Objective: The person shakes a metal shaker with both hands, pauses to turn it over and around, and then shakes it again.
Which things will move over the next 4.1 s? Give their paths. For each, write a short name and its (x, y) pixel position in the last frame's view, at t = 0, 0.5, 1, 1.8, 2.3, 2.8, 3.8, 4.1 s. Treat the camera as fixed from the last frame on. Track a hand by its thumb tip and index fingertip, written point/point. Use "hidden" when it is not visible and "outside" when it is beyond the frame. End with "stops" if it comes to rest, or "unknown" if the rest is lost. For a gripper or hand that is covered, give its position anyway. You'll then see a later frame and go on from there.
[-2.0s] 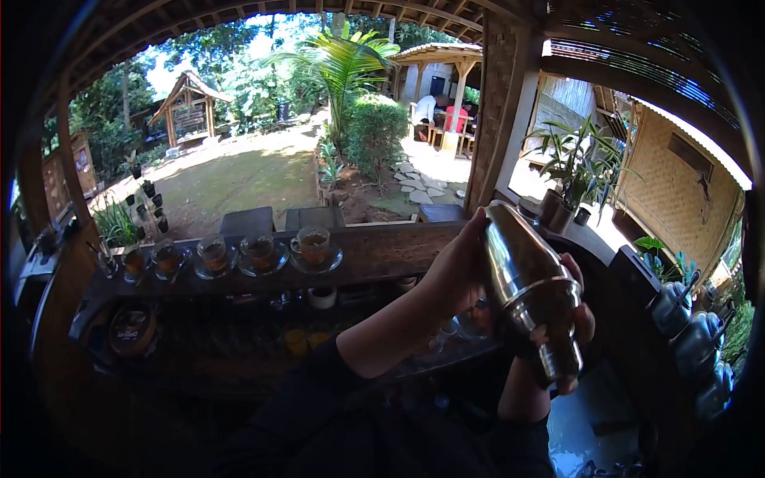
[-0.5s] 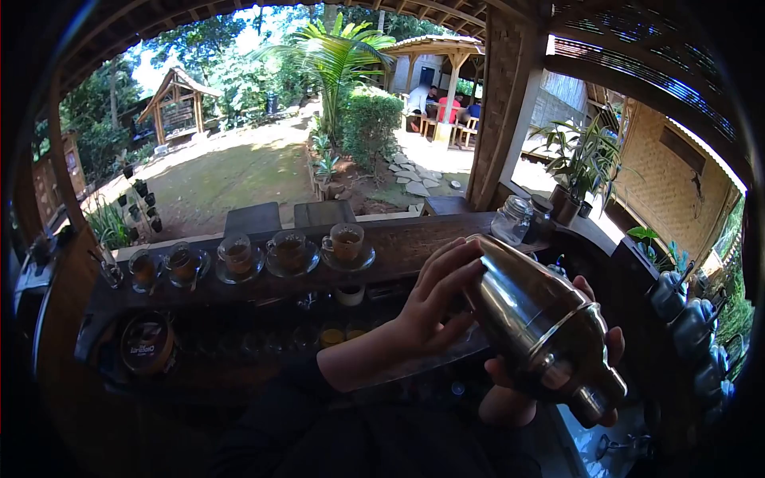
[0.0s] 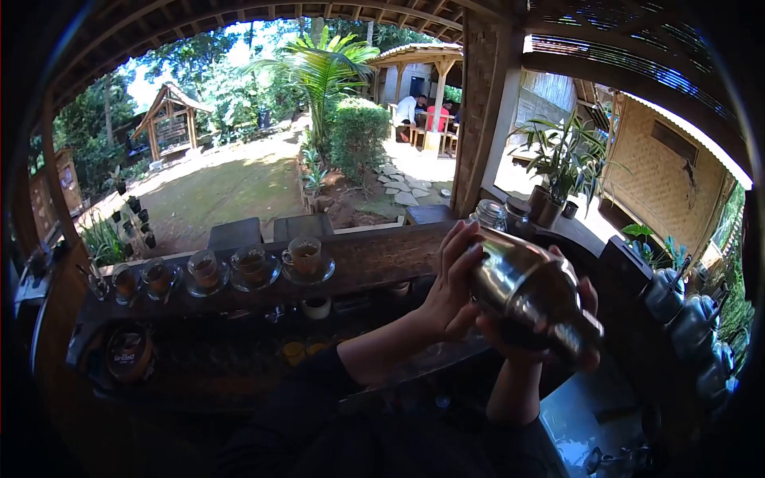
stainless steel cocktail shaker: (532, 293) (527, 283) (427, 374) (119, 372) (116, 376) (134, 359) (140, 430) (129, 407)
left hand: (478, 306)/(482, 244) (446, 218)/(472, 206) (347, 233)/(406, 223) (111, 309)/(116, 302) (103, 326)/(106, 316) (139, 341)/(137, 338) (105, 363)/(108, 351) (117, 354)/(120, 337)
right hand: (594, 355)/(569, 266) (485, 322)/(604, 292) (386, 329)/(556, 335) (136, 423)/(99, 411) (127, 398)/(96, 393) (149, 402)/(114, 360) (176, 473)/outside (142, 426)/(118, 430)

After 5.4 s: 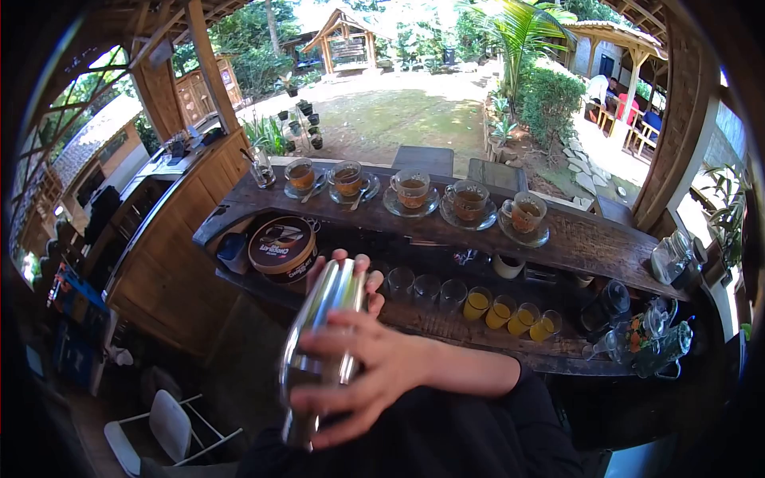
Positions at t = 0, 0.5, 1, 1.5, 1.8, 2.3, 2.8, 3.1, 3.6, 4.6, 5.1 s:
stainless steel cocktail shaker: (323, 349) (379, 346) (373, 284) (352, 345) (342, 284) (318, 316) (341, 319) (362, 354) (434, 319) (420, 365) (386, 357)
left hand: (324, 257)/(348, 249) (361, 268)/(383, 258) (354, 290)/(366, 269) (352, 269)/(374, 251) (350, 250)/(366, 234) (324, 243)/(338, 224) (336, 272)/(353, 254) (353, 268)/(381, 250) (404, 301)/(430, 280) (407, 291)/(433, 277) (368, 277)/(398, 266)
right hand: (326, 384)/(314, 414) (393, 379)/(404, 400) (390, 344)/(388, 287) (365, 388)/(351, 396) (345, 324)/(333, 295) (318, 337)/(315, 346) (356, 345)/(353, 330) (375, 379)/(372, 404) (448, 366)/(468, 333) (448, 399)/(452, 417) (395, 392)/(400, 414)

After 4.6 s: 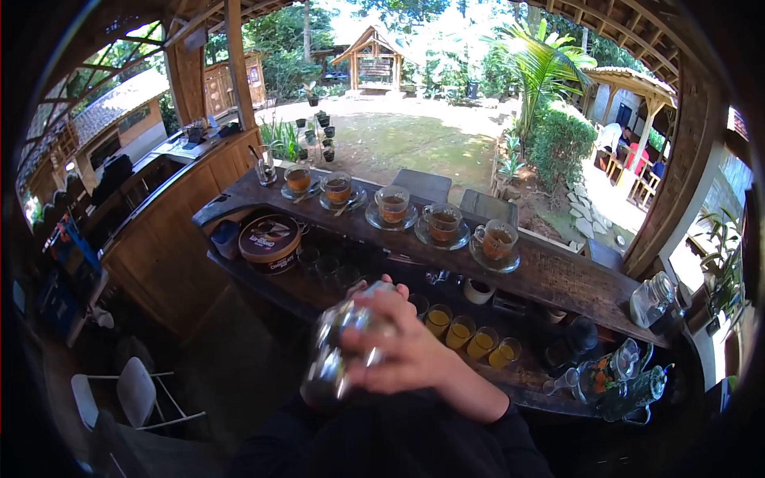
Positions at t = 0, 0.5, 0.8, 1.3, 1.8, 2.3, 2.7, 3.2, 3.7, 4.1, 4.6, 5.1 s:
stainless steel cocktail shaker: (347, 344) (315, 326) (330, 294) (356, 336) (420, 326) (442, 318) (391, 290) (315, 330) (293, 308) (282, 309) (339, 269) (364, 270)
left hand: (358, 286)/(382, 277) (321, 263)/(345, 256) (328, 261)/(349, 258) (353, 265)/(381, 266) (407, 285)/(429, 283) (421, 291)/(445, 288) (372, 276)/(399, 266) (329, 245)/(351, 252) (315, 236)/(328, 237) (322, 227)/(335, 228) (346, 253)/(364, 250) (363, 266)/(387, 267)
right hand: (358, 374)/(343, 377) (315, 357)/(300, 359) (317, 332)/(317, 298) (354, 372)/(366, 392) (403, 366)/(437, 323) (416, 365)/(466, 307) (368, 335)/(400, 262) (299, 368)/(295, 377) (299, 336)/(279, 315) (277, 326)/(247, 327) (326, 301)/(333, 251) (346, 303)/(365, 240)

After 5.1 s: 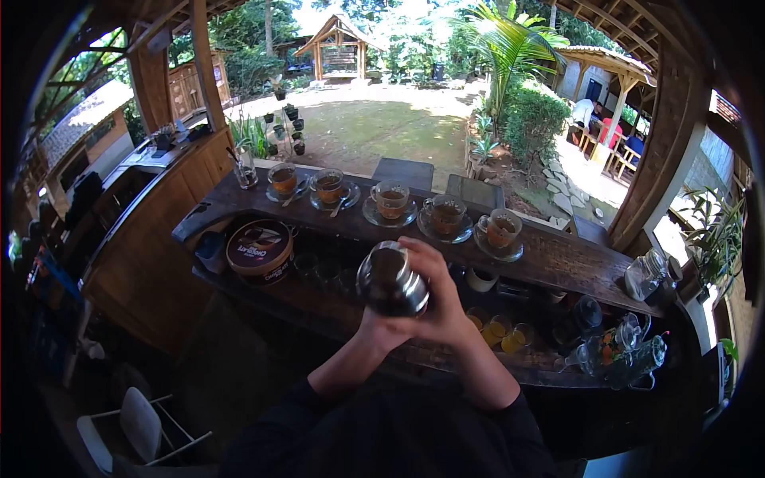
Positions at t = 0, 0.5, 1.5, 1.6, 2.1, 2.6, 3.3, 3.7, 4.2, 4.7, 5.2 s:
stainless steel cocktail shaker: (392, 281) (359, 324) (397, 309) (412, 290) (450, 369) (476, 421) (382, 402) (317, 303) (264, 328) (222, 317) (216, 314)
left hand: (381, 273)/(407, 272) (363, 273)/(386, 265) (378, 275)/(407, 274) (378, 287)/(406, 282) (427, 289)/(456, 288) (460, 324)/(480, 320) (358, 321)/(386, 306) (310, 271)/(340, 266) (270, 260)/(293, 257) (242, 253)/(258, 257) (256, 255)/(266, 254)
right hand: (386, 323)/(406, 255) (368, 368)/(349, 361) (403, 351)/(415, 304) (405, 356)/(426, 301) (461, 412)/(495, 417) (494, 454)/outside (403, 432)/(415, 474) (321, 355)/(293, 305) (269, 364)/(237, 375) (224, 353)/(188, 352) (214, 345)/(178, 333)

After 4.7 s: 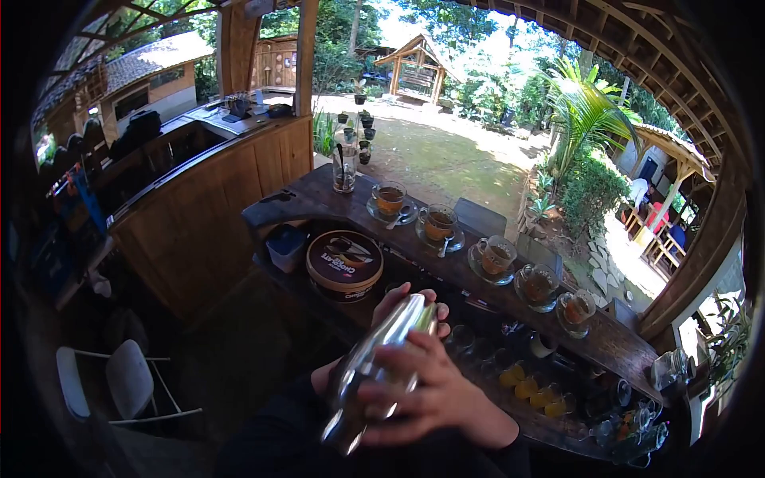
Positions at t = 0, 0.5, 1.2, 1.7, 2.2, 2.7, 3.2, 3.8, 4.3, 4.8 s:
stainless steel cocktail shaker: (380, 368) (360, 358) (353, 374) (366, 317) (420, 329) (505, 390) (521, 434) (502, 396) (505, 463) (493, 443)
left hand: (397, 291)/(428, 305) (401, 293)/(425, 299) (395, 261)/(425, 273) (384, 258)/(410, 264) (430, 281)/(441, 287) (498, 310)/(525, 318) (525, 326)/(559, 331) (496, 330)/(524, 336) (512, 348)/(550, 360) (496, 341)/(531, 355)
right hand: (373, 408)/(362, 421) (359, 397)/(345, 394) (347, 413)/(326, 427) (362, 350)/(356, 328) (415, 377)/(423, 354) (504, 433)/(544, 436) (509, 461)/outside (511, 447)/(542, 453) outside outside

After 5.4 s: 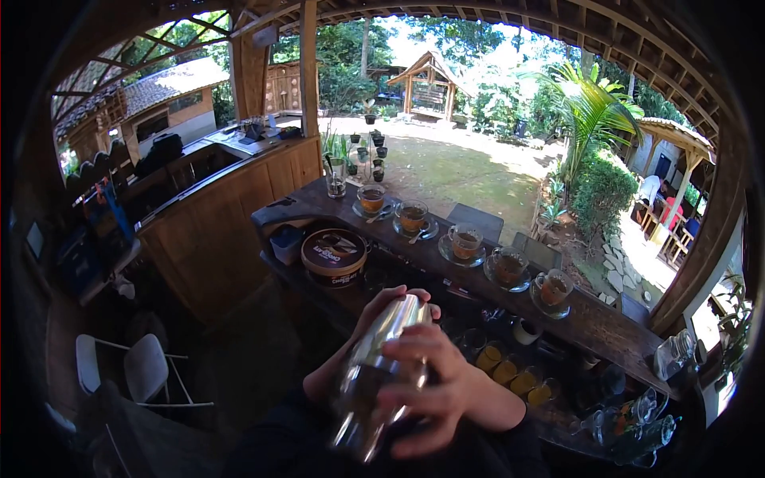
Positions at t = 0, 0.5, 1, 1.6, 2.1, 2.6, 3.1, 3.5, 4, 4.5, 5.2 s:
stainless steel cocktail shaker: (384, 373) (428, 378) (579, 418) (639, 452) (649, 443) (647, 454) (647, 427) (651, 428) (658, 434) (652, 456) (664, 454)
left hand: (398, 286)/(424, 295) (439, 288)/(464, 303) (565, 331)/(590, 346) (640, 379)/(646, 406) (647, 378)/(655, 390) (646, 391)/(651, 399) (630, 383)/(635, 398) (645, 382)/(647, 398) (651, 385)/(651, 398) (659, 386)/(661, 403) (662, 395)/(661, 396)
right hand: (381, 405)/(385, 422) (427, 414)/(455, 450) (585, 458)/(612, 410) outside/(668, 454) unknown

